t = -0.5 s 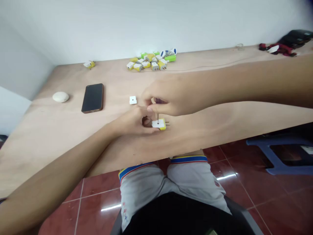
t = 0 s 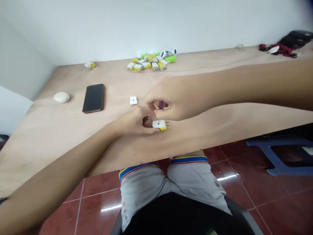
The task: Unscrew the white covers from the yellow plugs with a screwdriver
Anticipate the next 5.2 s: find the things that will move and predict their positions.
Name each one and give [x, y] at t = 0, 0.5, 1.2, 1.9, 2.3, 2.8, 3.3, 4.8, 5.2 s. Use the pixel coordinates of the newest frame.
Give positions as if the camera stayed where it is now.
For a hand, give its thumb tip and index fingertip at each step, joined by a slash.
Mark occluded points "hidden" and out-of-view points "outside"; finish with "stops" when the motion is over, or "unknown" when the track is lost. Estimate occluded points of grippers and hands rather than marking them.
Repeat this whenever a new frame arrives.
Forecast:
purple-handled screwdriver: [161, 106] [161, 104] [163, 107] [160, 106] [175, 107] [170, 122] hidden hidden [162, 88]
white plug cover: [158, 123] [158, 124] [158, 124] [158, 124] [157, 124] [158, 121] [135, 109] hidden [131, 107]
left hand: [158, 130]/[146, 126] [159, 131]/[147, 126] [159, 130]/[145, 125] [158, 130]/[143, 126] [158, 131]/[148, 127] [158, 127]/[154, 123] [133, 114]/[139, 107] [165, 129]/[153, 121] [167, 125]/[153, 125]
right hand: [155, 113]/[154, 115] [156, 113]/[156, 115] [154, 114]/[153, 115] [156, 113]/[155, 117] [166, 112]/[171, 115] [161, 131]/[162, 123] [162, 132]/[158, 118] [174, 94]/[172, 107] [171, 36]/[166, 71]

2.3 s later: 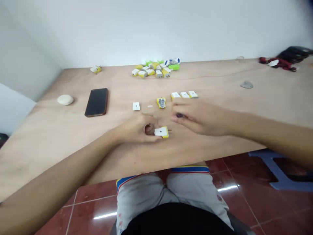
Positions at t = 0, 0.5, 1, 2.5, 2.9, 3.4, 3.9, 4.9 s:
purple-handled screwdriver: [179, 116] [173, 130] hidden hidden [168, 96] [172, 101] [168, 106] [167, 114]
yellow plug body: [164, 134] [166, 132] [164, 130] [164, 130] [162, 129] [162, 125] stops
white plug cover: [160, 132] [161, 129] [137, 116] hidden [135, 113] stops
left hand: [161, 138]/[151, 134] [161, 135]/[157, 130] [137, 120]/[143, 112] [168, 137]/[156, 128] [170, 133]/[156, 132] [159, 132]/[152, 131] [161, 132]/[152, 133] [159, 132]/[147, 131]
right hand: [171, 120]/[176, 124] [164, 138]/[165, 130] [165, 140]/[162, 125] [180, 103]/[177, 115] [180, 48]/[173, 79] [173, 66]/[182, 96] [167, 75]/[179, 99] [163, 111]/[169, 110]

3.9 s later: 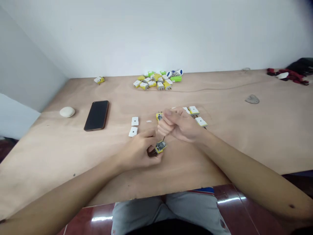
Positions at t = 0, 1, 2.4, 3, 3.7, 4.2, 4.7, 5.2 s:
purple-handled screwdriver: [165, 134] [166, 137] [168, 129] [173, 131] [170, 143] [169, 133] [169, 144] hidden
right hand: [164, 106]/[178, 124] [161, 133]/[168, 132] [167, 133]/[164, 141] [167, 133]/[174, 142] [176, 135]/[182, 143] [169, 136]/[170, 140] [165, 136]/[164, 142] [166, 138]/[167, 141]

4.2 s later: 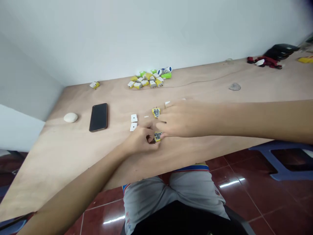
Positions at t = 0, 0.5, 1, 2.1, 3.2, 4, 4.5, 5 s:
purple-handled screwdriver: [164, 123] [164, 131] hidden [165, 131] [177, 136] [165, 147] [163, 146] [163, 129]
yellow plug body: [158, 136] [159, 136] [159, 136] [159, 136] [159, 141] [158, 142] [159, 144] [157, 141]
left hand: [155, 142]/[146, 143] [155, 142]/[146, 143] [156, 142]/[146, 143] [156, 142]/[146, 143] [151, 146]/[152, 142] [157, 149]/[158, 132] [156, 149]/[159, 136] [155, 143]/[156, 130]
right hand: [164, 126]/[165, 129] [160, 125]/[160, 131] [161, 127]/[163, 130] [159, 127]/[156, 131] [178, 137]/[171, 140] [165, 145]/[162, 147] [166, 144]/[164, 148] [163, 129]/[160, 131]

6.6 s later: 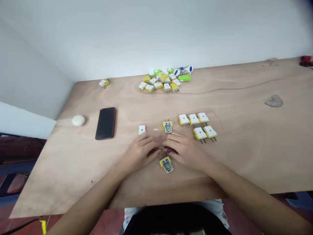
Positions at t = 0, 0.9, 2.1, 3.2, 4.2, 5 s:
purple-handled screwdriver: [169, 150] [172, 146] [177, 152] [180, 151] hidden hidden
yellow plug body: [167, 164] [167, 164] [172, 165] [169, 144] [166, 138] [170, 141]
left hand: [161, 149]/[161, 149] [151, 133]/[154, 134] [164, 171]/[171, 165] [155, 153]/[165, 153] [152, 155]/[157, 154] [144, 151]/[148, 146]
right hand: [166, 148]/[163, 150] [170, 145]/[169, 147] [171, 154]/[168, 151] [176, 150]/[166, 141] [166, 147]/[160, 146] [168, 150]/[159, 154]

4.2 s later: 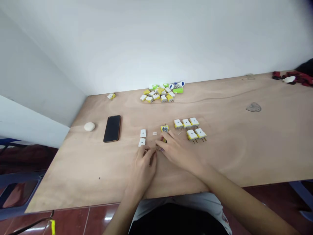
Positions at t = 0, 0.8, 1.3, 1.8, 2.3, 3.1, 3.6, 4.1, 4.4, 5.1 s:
purple-handled screwdriver: hidden hidden [183, 149] [196, 145] [200, 148] [198, 165] [192, 164] [193, 150] [188, 151] [177, 156]
yellow plug with white cover: [192, 134] [192, 134] [192, 134] [192, 134] [190, 138] [183, 156] [173, 166] [175, 163] [174, 164] [171, 166]
left hand: [152, 154]/[157, 153] [145, 151]/[149, 146] [153, 156]/[164, 150] [154, 162]/[166, 159] [154, 158]/[164, 157] [154, 155]/[161, 155] [170, 170]/[174, 161] [170, 170]/[176, 165] [166, 170]/[177, 169] [172, 170]/[171, 166]
right hand: [164, 147]/[159, 146] [165, 149]/[159, 153] [186, 147]/[172, 143] [197, 144]/[185, 140] [203, 146]/[191, 140] [199, 160]/[183, 158] [187, 161]/[173, 156] [198, 140]/[189, 152] [194, 141]/[188, 140] [178, 150]/[170, 154]

